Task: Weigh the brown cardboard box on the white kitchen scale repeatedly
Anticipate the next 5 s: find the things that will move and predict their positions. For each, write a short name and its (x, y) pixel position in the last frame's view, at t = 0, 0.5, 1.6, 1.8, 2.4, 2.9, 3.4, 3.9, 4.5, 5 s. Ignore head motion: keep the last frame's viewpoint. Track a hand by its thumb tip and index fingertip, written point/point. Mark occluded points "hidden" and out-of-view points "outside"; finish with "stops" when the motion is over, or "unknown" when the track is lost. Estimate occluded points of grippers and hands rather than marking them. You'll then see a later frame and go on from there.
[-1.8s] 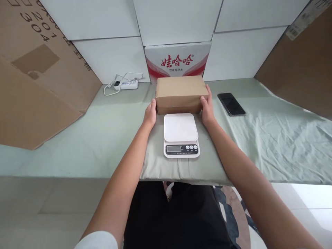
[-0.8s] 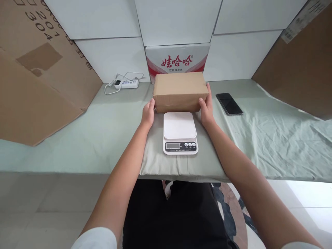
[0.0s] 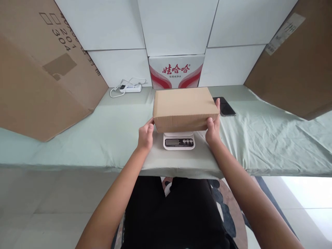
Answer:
brown cardboard box: (185, 109) (185, 111) (182, 87) (181, 95) (179, 97) (181, 90) (183, 109) (184, 109) (179, 88) (178, 98)
left hand: (150, 123)/(160, 117) (150, 123)/(159, 116) (150, 97)/(160, 96) (154, 97)/(162, 99) (151, 100)/(159, 101) (154, 103)/(160, 99) (152, 122)/(158, 114) (152, 122)/(159, 113) (149, 96)/(157, 97) (154, 102)/(159, 104)
right hand: (208, 119)/(213, 99) (208, 119)/(213, 100) (208, 97)/(213, 77) (198, 97)/(203, 82) (195, 101)/(200, 90) (198, 104)/(207, 84) (204, 119)/(209, 99) (206, 118)/(209, 99) (200, 94)/(202, 77) (194, 101)/(198, 89)

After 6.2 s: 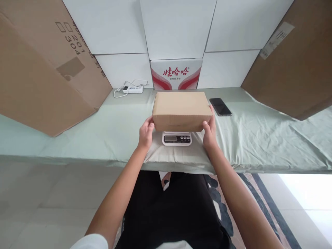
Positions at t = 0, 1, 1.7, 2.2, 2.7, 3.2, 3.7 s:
brown cardboard box: (182, 111) (180, 113) (181, 111) (177, 92) (177, 98) stops
left hand: (152, 122)/(156, 116) (153, 125)/(156, 118) (154, 124)/(158, 115) (151, 97)/(158, 100) (154, 100)/(159, 101) (153, 102)/(156, 102) (154, 103)/(157, 102)
right hand: (203, 120)/(206, 104) (203, 122)/(205, 107) (202, 121)/(208, 105) (194, 95)/(199, 82) (193, 99)/(200, 92) (180, 138)/(192, 115) (185, 120)/(200, 108)

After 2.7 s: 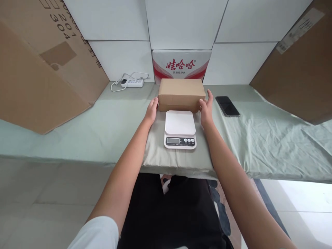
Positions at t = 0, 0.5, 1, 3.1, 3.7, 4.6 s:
brown cardboard box: (181, 95) (181, 95) (181, 95) (180, 94) (179, 95) (186, 107)
left hand: (156, 97)/(161, 97) (155, 99)/(157, 98) (155, 100)/(159, 98) (154, 99)/(160, 101) (154, 99)/(158, 101) (151, 121)/(158, 113)
right hand: (200, 97)/(207, 89) (183, 140)/(197, 114) (189, 120)/(205, 107) (190, 105)/(194, 96) (189, 105)/(196, 93) (205, 125)/(216, 106)

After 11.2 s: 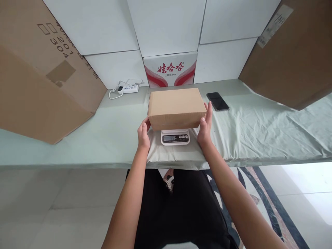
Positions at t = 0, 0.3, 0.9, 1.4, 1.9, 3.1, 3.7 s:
brown cardboard box: (176, 109) (176, 109) (176, 104) (173, 86) (174, 95) (179, 110) (179, 109)
left hand: (143, 122)/(152, 117) (142, 122)/(152, 117) (142, 116)/(151, 112) (149, 99)/(152, 99) (150, 100)/(154, 100) (148, 124)/(154, 116) (143, 123)/(148, 114)
right hand: (201, 118)/(208, 100) (201, 118)/(205, 100) (199, 114)/(203, 95) (188, 97)/(193, 81) (189, 99)/(194, 85) (198, 119)/(200, 103) (204, 119)/(209, 102)

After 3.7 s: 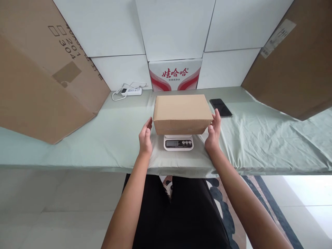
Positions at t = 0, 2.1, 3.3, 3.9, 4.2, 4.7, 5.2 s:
left hand: (147, 127)/(151, 118) (156, 103)/(158, 102) (155, 132)/(159, 121) (147, 130)/(149, 118) (148, 129)/(152, 118) (149, 129)/(154, 118) (150, 127)/(158, 119)
right hand: (209, 126)/(214, 109) (195, 103)/(196, 94) (203, 132)/(212, 112) (217, 124)/(222, 110) (213, 125)/(216, 111) (216, 124)/(213, 111) (212, 126)/(210, 111)

